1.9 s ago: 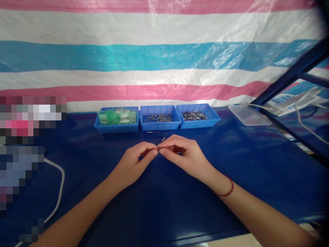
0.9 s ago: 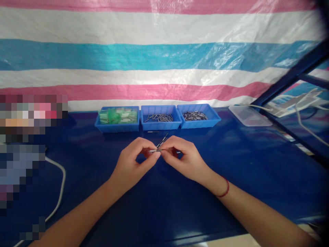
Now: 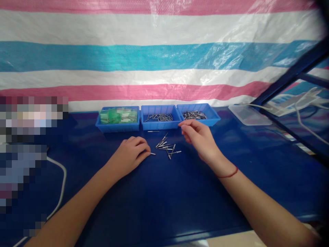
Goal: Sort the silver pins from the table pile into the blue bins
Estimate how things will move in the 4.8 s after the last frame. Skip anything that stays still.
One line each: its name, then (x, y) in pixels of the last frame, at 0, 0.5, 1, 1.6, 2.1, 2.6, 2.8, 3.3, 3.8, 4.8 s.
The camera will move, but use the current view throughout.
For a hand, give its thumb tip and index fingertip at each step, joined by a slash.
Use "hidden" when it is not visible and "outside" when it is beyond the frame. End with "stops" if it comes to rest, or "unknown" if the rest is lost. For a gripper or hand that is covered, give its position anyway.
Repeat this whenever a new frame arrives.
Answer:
silver pin: (151, 153) (157, 149) (157, 148) (158, 145) (172, 130) hidden hidden hidden hidden hidden
left hand: (149, 153)/(150, 154) (155, 150)/(154, 143) (155, 150)/(154, 150) (154, 148)/(154, 148) (156, 150)/(156, 145) (156, 155)/(162, 150) (155, 154)/(159, 152) (156, 152)/(156, 153) (154, 154)/(157, 152) (157, 149)/(158, 150)
right hand: (181, 127)/(179, 128) (159, 154)/(157, 158) (158, 154)/(156, 158) (163, 147)/(160, 145) (179, 131)/(179, 131) (187, 125)/(183, 123) (177, 143)/(172, 144) (167, 153)/(164, 153) (166, 151)/(163, 152) (160, 153)/(157, 154)

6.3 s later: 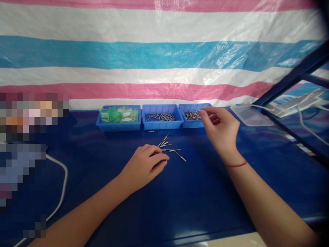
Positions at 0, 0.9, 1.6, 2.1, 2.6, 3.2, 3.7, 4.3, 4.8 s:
silver pin: hidden hidden hidden hidden (168, 149) (165, 150) (164, 146) (163, 147) (158, 147)
left hand: (165, 162)/(168, 161) (156, 150)/(162, 146) (162, 153)/(164, 153) (159, 152)/(159, 149) (163, 161)/(169, 158) (162, 159)/(163, 157) (157, 151)/(161, 148) (162, 153)/(163, 151) (159, 150)/(158, 150)
right hand: (202, 115)/(201, 111) (170, 149)/(166, 147) (166, 152)/(164, 152) (165, 150)/(163, 153) (192, 117)/(187, 125) (181, 143)/(181, 149) (174, 145)/(171, 147) (167, 147)/(163, 148) (166, 149)/(161, 151)

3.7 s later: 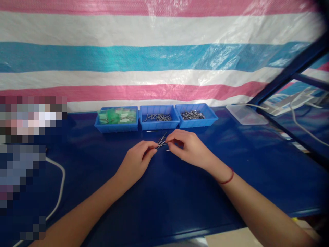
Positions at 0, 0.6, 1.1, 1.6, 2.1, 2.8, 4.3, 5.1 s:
silver pin: (161, 145) (159, 147) (155, 147) (188, 112) hidden hidden hidden hidden
left hand: (155, 151)/(158, 148) (159, 152)/(160, 151) (156, 150)/(155, 150) (160, 159)/(163, 148) (156, 156)/(158, 150) (156, 152)/(158, 142) (153, 147)/(155, 142) (158, 152)/(160, 150)
right hand: (171, 145)/(167, 147) (163, 147)/(160, 148) (162, 149)/(158, 150) (187, 119)/(184, 123) (177, 145)/(182, 145) (167, 146)/(159, 138) (158, 150)/(156, 147) (162, 149)/(160, 149)

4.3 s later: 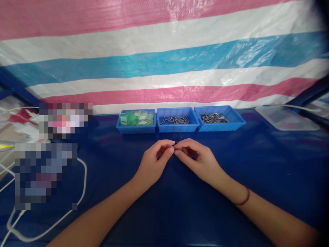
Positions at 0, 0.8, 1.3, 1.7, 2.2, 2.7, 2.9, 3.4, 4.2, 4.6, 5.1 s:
silver pin: (174, 147) (178, 149) (173, 150) (218, 114) hidden hidden hidden hidden hidden hidden hidden
left hand: (171, 149)/(174, 144) (177, 154)/(178, 153) (175, 154)/(173, 152) (172, 154)/(171, 145) (169, 152)/(170, 151) (170, 147)/(171, 149) (172, 148)/(174, 149) (175, 153)/(177, 152) (169, 151)/(169, 146) (167, 148)/(167, 149) (172, 149)/(173, 152)
right hand: (177, 152)/(175, 150) (181, 152)/(180, 152) (179, 153)/(176, 155) (221, 116)/(217, 121) (193, 134)/(190, 140) (184, 150)/(180, 145) (183, 148)/(181, 148) (183, 151)/(180, 151) (210, 119)/(203, 125) (189, 137)/(186, 142) (182, 143)/(181, 146)

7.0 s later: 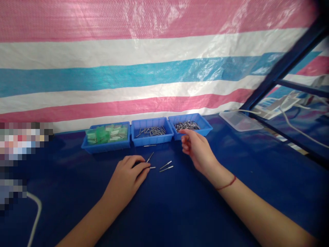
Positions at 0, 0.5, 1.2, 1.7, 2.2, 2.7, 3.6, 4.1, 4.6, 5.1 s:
silver pin: (150, 157) (150, 157) (150, 157) (150, 157) (150, 157) (146, 159) (151, 168) (148, 169) hidden hidden
left hand: (147, 169)/(150, 166) (147, 169)/(150, 168) (147, 173)/(147, 173) (145, 171)/(146, 167) (147, 170)/(152, 165) (144, 166)/(148, 166) (152, 174)/(153, 171) (149, 173)/(149, 171) (158, 182)/(162, 182) (160, 184)/(165, 171)
right hand: (184, 130)/(181, 133) (155, 171)/(151, 168) (149, 176)/(148, 178) (154, 168)/(154, 172) (185, 129)/(186, 131) (165, 152)/(163, 155) (154, 169)/(152, 169) (153, 172)/(149, 174) (186, 127)/(182, 132) (171, 141)/(169, 149)

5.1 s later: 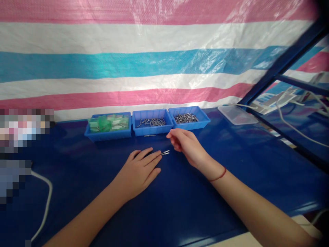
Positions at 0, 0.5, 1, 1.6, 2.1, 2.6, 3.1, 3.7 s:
silver pin: (163, 154) (155, 154) (151, 152) (151, 156) (152, 154) hidden hidden hidden
silver pin: (163, 152) hidden hidden hidden hidden (154, 153) (150, 155) (150, 157)
left hand: (159, 169)/(164, 159) (149, 162)/(153, 159) (147, 156)/(147, 154) (146, 158)/(146, 158) (148, 159)/(149, 159) (151, 164)/(157, 158) (147, 160)/(153, 159) (148, 159)/(147, 151)
right hand: (170, 131)/(168, 139) (159, 156)/(156, 155) (155, 154)/(153, 153) (152, 159)/(150, 162) (156, 156)/(157, 157) (192, 114)/(192, 116) (162, 145)/(161, 148) (150, 163)/(149, 164)

